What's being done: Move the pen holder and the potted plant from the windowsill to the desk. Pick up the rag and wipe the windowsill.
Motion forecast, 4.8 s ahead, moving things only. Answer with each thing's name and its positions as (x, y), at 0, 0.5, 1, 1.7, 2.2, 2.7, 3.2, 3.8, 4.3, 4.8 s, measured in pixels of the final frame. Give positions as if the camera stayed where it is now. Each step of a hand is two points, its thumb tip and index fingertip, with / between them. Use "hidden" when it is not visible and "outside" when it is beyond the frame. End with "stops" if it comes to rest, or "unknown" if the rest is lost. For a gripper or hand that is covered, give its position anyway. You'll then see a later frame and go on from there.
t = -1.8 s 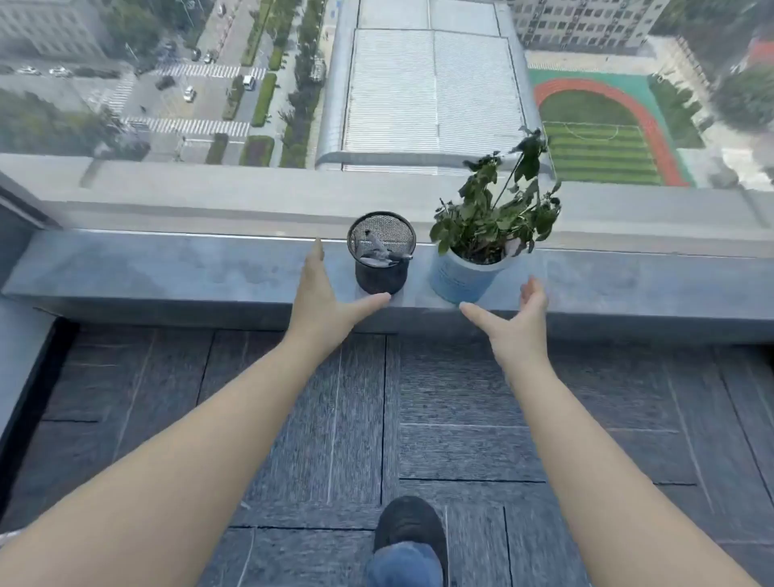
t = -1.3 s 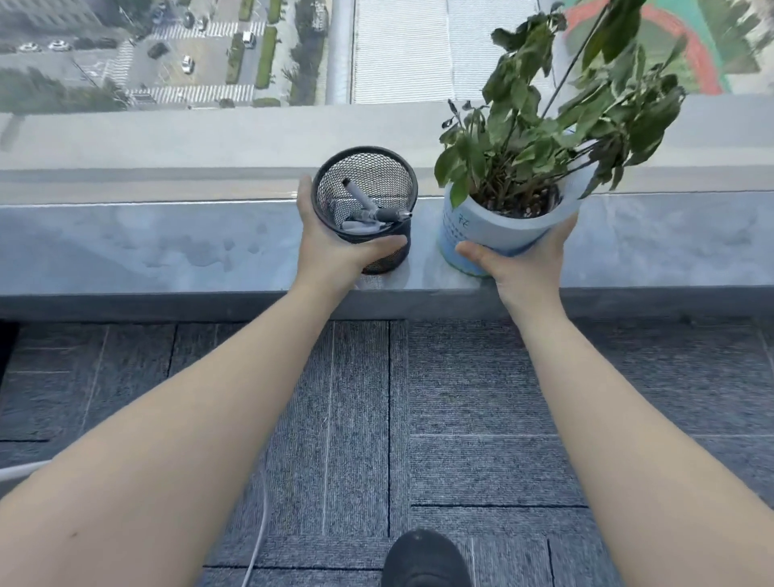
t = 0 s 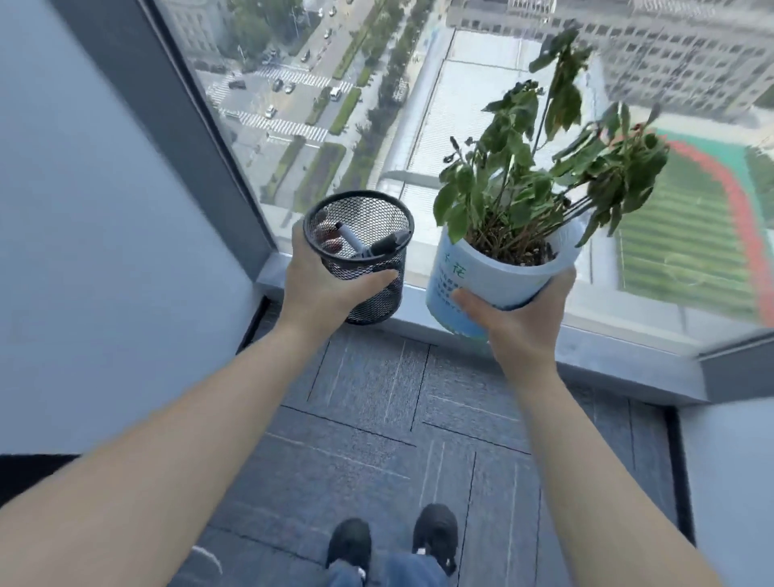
potted plant in blue and white pot: (505, 257) (56, 515) hidden hidden hidden hidden hidden hidden hidden hidden
right hand: (452, 293)/(527, 241) outside/(212, 380) unknown

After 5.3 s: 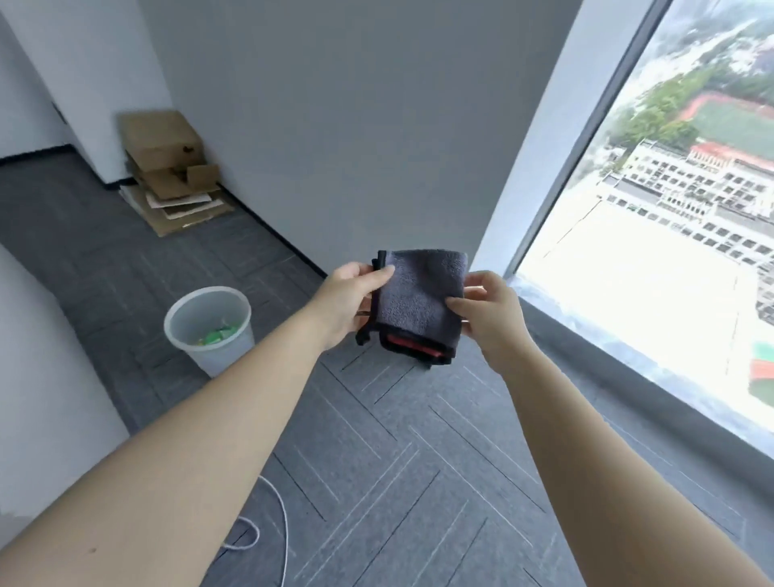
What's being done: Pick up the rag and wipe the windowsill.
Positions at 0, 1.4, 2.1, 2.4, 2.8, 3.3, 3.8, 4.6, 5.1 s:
dark gray folded rag: (417, 303) (621, 255) (560, 308) (557, 309) (556, 306) (545, 301) (526, 289) (524, 287) (563, 310)
left hand: (395, 271)/(393, 278) (607, 243)/(616, 237) (550, 301)/(553, 295) (544, 299)/(545, 296) (523, 297)/(515, 290) (512, 292)/(508, 288) (501, 288)/(501, 284) (510, 289)/(509, 285) (523, 296)/(523, 295)
right hand: (446, 304)/(455, 289) (635, 256)/(641, 250) (568, 310)/(569, 306) (558, 309)/(566, 302) (544, 304)/(553, 299) (532, 299)/(543, 295) (515, 289)/(517, 281) (515, 288)/(517, 281) (550, 307)/(558, 303)

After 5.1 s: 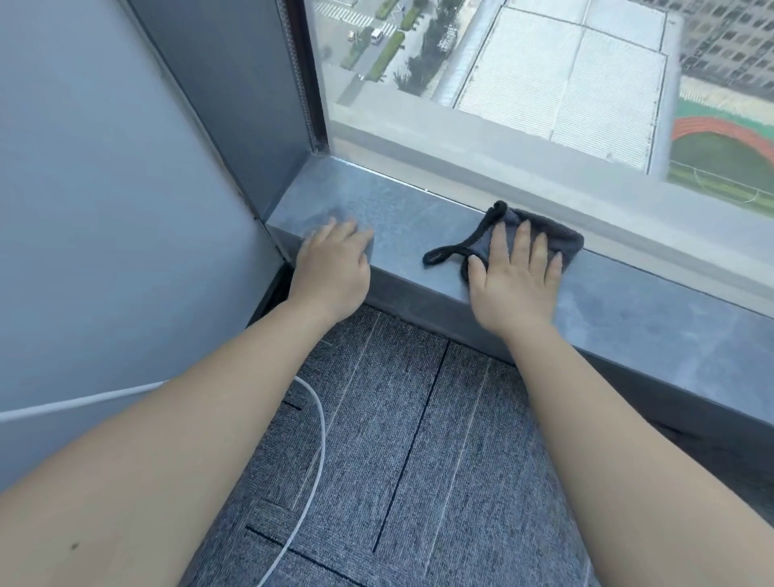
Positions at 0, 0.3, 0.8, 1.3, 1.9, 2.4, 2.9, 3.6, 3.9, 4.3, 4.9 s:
dark gray folded rag: (522, 246) (467, 238) (602, 282) (558, 281) (742, 349) (751, 351) outside outside outside outside outside
left hand: (359, 248)/(367, 231) (364, 243)/(371, 220) (462, 262)/(472, 241) (478, 280)/(481, 256) (621, 335)/(609, 308) (661, 363)/(635, 326) (764, 397)/(729, 363) outside outside outside outside
right hand: (472, 255)/(499, 221) (428, 253)/(434, 209) (550, 289)/(573, 255) (504, 285)/(528, 249) (686, 348)/(707, 310) (708, 357)/(711, 309) outside outside outside outside outside

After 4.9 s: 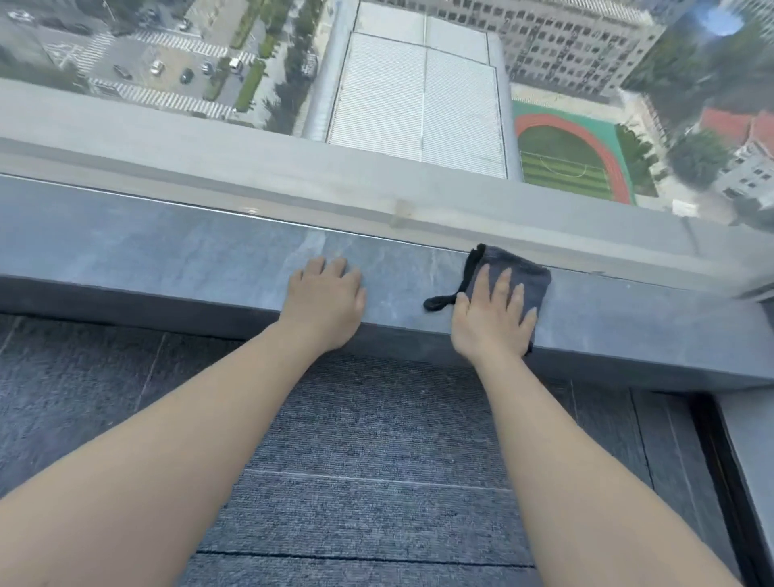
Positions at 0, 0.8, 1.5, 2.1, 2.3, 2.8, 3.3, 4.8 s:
dark gray folded rag: (503, 288) (606, 306) (570, 311) (702, 319) (678, 311) (757, 337) (761, 319) hidden
left hand: (359, 285)/(350, 282) (472, 308)/(458, 290) (487, 315)/(466, 295) (581, 315)/(567, 297) (594, 313)/(575, 293) (648, 326)/(633, 305) (682, 322)/(647, 305) unknown
right hand: (463, 292)/(485, 265) (564, 310)/(571, 277) (525, 328)/(515, 288) (658, 315)/(670, 292) (630, 317)/(630, 282) (708, 331)/(722, 310) (722, 312)/(731, 295) unknown

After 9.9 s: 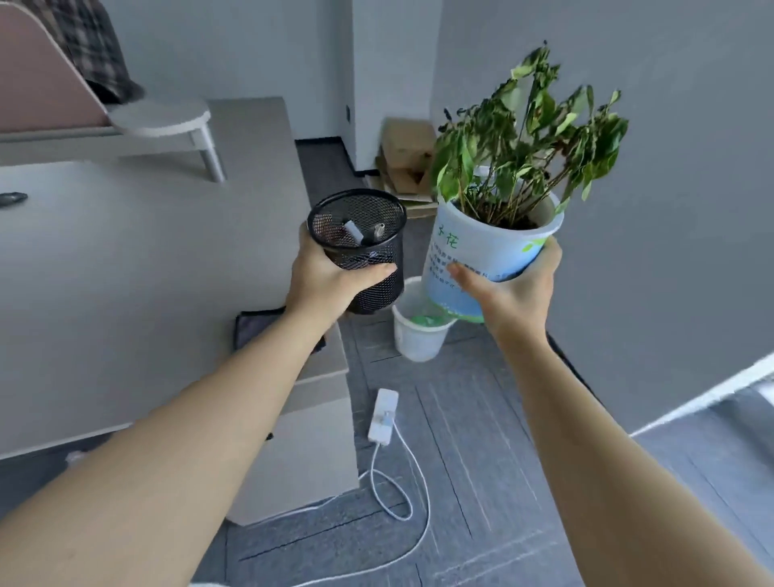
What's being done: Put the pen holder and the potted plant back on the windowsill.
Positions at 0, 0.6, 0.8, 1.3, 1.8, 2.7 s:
black mesh pen holder: (360, 248) outside outside outside outside outside
potted plant in blue and white pot: (493, 235) outside outside outside outside outside
left hand: (397, 268)/(347, 228) outside outside outside outside outside
right hand: (449, 267)/(518, 229) outside outside outside outside outside

